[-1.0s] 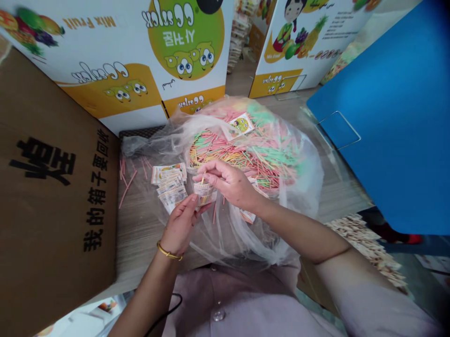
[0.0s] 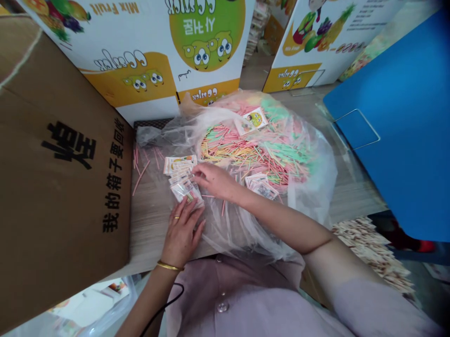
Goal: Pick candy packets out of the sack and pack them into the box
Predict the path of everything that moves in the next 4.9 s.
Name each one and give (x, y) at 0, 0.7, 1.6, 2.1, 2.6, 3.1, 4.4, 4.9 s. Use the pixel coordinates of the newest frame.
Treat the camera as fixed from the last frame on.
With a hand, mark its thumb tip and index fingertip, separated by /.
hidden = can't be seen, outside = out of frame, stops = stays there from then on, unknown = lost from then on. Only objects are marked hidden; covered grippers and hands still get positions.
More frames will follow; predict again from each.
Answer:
small printed candy packet: (264, 190) (264, 190) (259, 196) (243, 223) (243, 224) (242, 226) (215, 191) (214, 177)
left hand: (201, 222)/(205, 211) (210, 219)/(215, 209) (240, 201)/(233, 184) (236, 224)/(241, 224) (236, 227)/(241, 224) (235, 230)/(240, 226) (214, 185)/(213, 186) (211, 176)/(213, 178)
right hand: (193, 179)/(193, 178) (223, 204)/(224, 203) (270, 182)/(267, 188) (231, 185)/(234, 184) (242, 150)/(239, 149) (225, 208)/(226, 205) (209, 142)/(207, 140) (215, 137)/(216, 133)

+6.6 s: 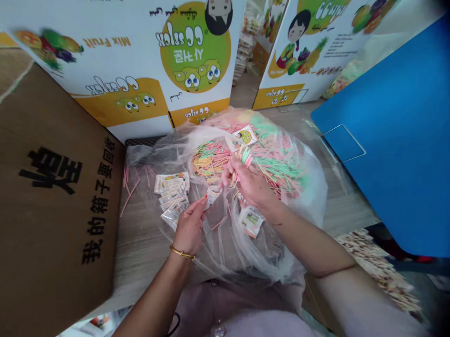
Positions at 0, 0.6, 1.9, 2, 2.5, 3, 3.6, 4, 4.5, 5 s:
small printed candy packet: (212, 195) (214, 195) (217, 198) (217, 196) (215, 195) (218, 199) (216, 200) (182, 226) (171, 222) (182, 217)
bunch of colorful candy sticks: (236, 169) (224, 175) (219, 188) (217, 190) (214, 195) (216, 199) (214, 199) (186, 225) stops
left hand: (207, 199)/(208, 197) (209, 200)/(210, 199) (209, 197)/(214, 192) (208, 196)/(213, 192) (217, 203)/(215, 198) (222, 207)/(218, 202) (209, 203)/(211, 204) (217, 248)/(224, 249) (202, 245)/(205, 237) (205, 238)/(209, 224)
right hand: (232, 157)/(229, 179) (215, 168)/(205, 182) (211, 173)/(198, 184) (216, 167)/(200, 181) (225, 151)/(218, 143) (215, 170)/(203, 170) (216, 178)/(215, 182) (179, 212)/(179, 215) (169, 207)/(168, 202) (259, 196)/(263, 194)

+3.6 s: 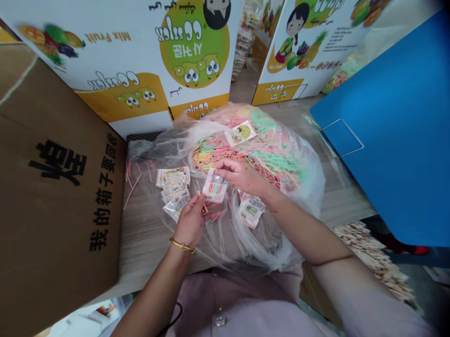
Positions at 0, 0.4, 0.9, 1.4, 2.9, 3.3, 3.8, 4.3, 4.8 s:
small printed candy packet: (215, 185) (183, 213) (172, 210) (184, 201) stops
small printed candy packet: (251, 212) (252, 211) (252, 210) (253, 210) (235, 207) (222, 198) (212, 187) (209, 184) (209, 182)
bunch of colorful candy sticks: (214, 189) (187, 214) (187, 213) (187, 211) (187, 211) (187, 211) hidden hidden hidden
bunch of colorful candy sticks: hidden hidden hidden hidden hidden hidden (221, 138) (220, 157) (219, 177)
left hand: (209, 193)/(211, 195) (218, 236)/(224, 239) (203, 235)/(206, 228) (206, 228)/(209, 215) (236, 205)/(238, 205) (220, 197)/(221, 197) (211, 190)/(212, 193) (211, 189)/(209, 191) (210, 189)/(208, 190)
right hand: (215, 170)/(215, 174) (181, 203)/(181, 206) (171, 199)/(169, 195) (258, 189)/(262, 187) (231, 159)/(227, 154) (219, 153)/(217, 150) (220, 141)/(219, 144) unknown

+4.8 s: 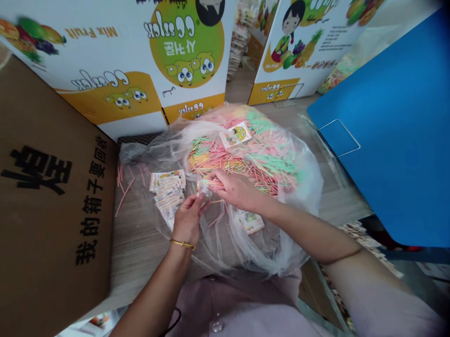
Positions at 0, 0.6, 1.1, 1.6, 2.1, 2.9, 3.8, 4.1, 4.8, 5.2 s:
small printed candy packet: (205, 188) (214, 192) (212, 193) (217, 192) (214, 197) (215, 194) (212, 194) (210, 194) stops
bunch of colorful candy sticks: (215, 182) (230, 160) (220, 172) (224, 169) (219, 178) (221, 176) (213, 197) (210, 197) (207, 196) (210, 201)
left hand: (206, 194)/(203, 196) (207, 199)/(209, 197) (208, 198)/(210, 194) (211, 198)/(214, 194) (209, 197)/(214, 193) (210, 196)/(212, 195) (213, 198)/(212, 198) (218, 199)/(213, 194) (214, 200)/(211, 197) (209, 200)/(211, 200)
right hand: (209, 187)/(209, 180) (226, 147)/(220, 176) (211, 164)/(204, 183) (214, 157)/(206, 179) (209, 169)/(202, 191) (210, 167)/(203, 185) (208, 178)/(199, 181) (209, 179)/(202, 180) (216, 164)/(214, 169) (203, 185)/(202, 189)

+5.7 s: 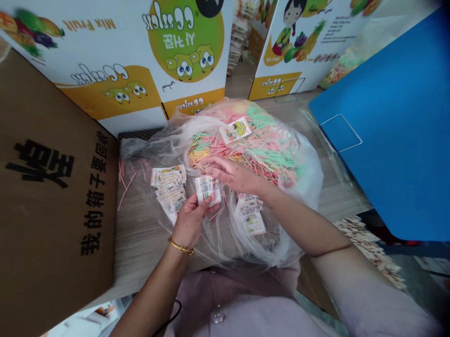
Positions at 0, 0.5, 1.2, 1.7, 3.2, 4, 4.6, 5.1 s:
small printed candy packet: (208, 190) (206, 197) (212, 197) (213, 200) (171, 207) (175, 210) stops
small printed candy packet: (254, 222) (254, 222) (254, 222) (254, 222) (254, 222) (254, 222) (253, 208) (213, 201)
bunch of colorful candy sticks: (209, 194) (207, 200) (212, 199) (213, 204) (172, 210) (181, 217) stops
left hand: (214, 197)/(211, 191) (209, 201)/(210, 193) (211, 202)/(214, 198) (209, 203)/(211, 203) (177, 216)/(158, 207) (177, 220)/(157, 208) (224, 215)/(223, 203) (214, 202)/(215, 201)
right hand: (205, 172)/(205, 176) (210, 178)/(207, 180) (219, 189)/(220, 194) (215, 176)/(217, 181) (178, 208)/(185, 195) (253, 178)/(256, 185) (257, 195)/(254, 189) unknown

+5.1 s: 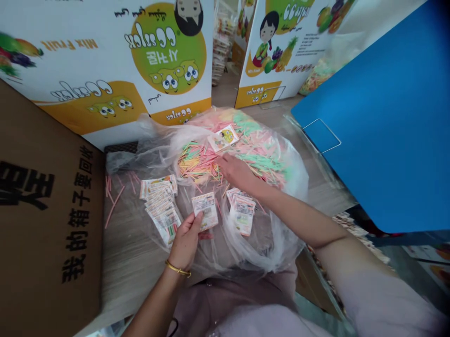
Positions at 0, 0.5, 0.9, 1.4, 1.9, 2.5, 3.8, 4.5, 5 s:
small printed candy packet: (205, 211) (194, 200) (194, 197) (194, 193) (197, 193) (209, 197) (207, 202) (197, 210) (170, 227)
bunch of colorful candy sticks: hidden hidden (203, 148) (210, 186) (215, 177) (223, 165) (207, 190) (199, 210) hidden
left hand: (206, 212)/(208, 210) (196, 202)/(199, 203) (195, 199)/(198, 199) (199, 198)/(197, 200) (195, 201)/(196, 199) (204, 203)/(207, 200) (201, 201)/(205, 196) (198, 214)/(201, 207) (183, 262)/(184, 246)

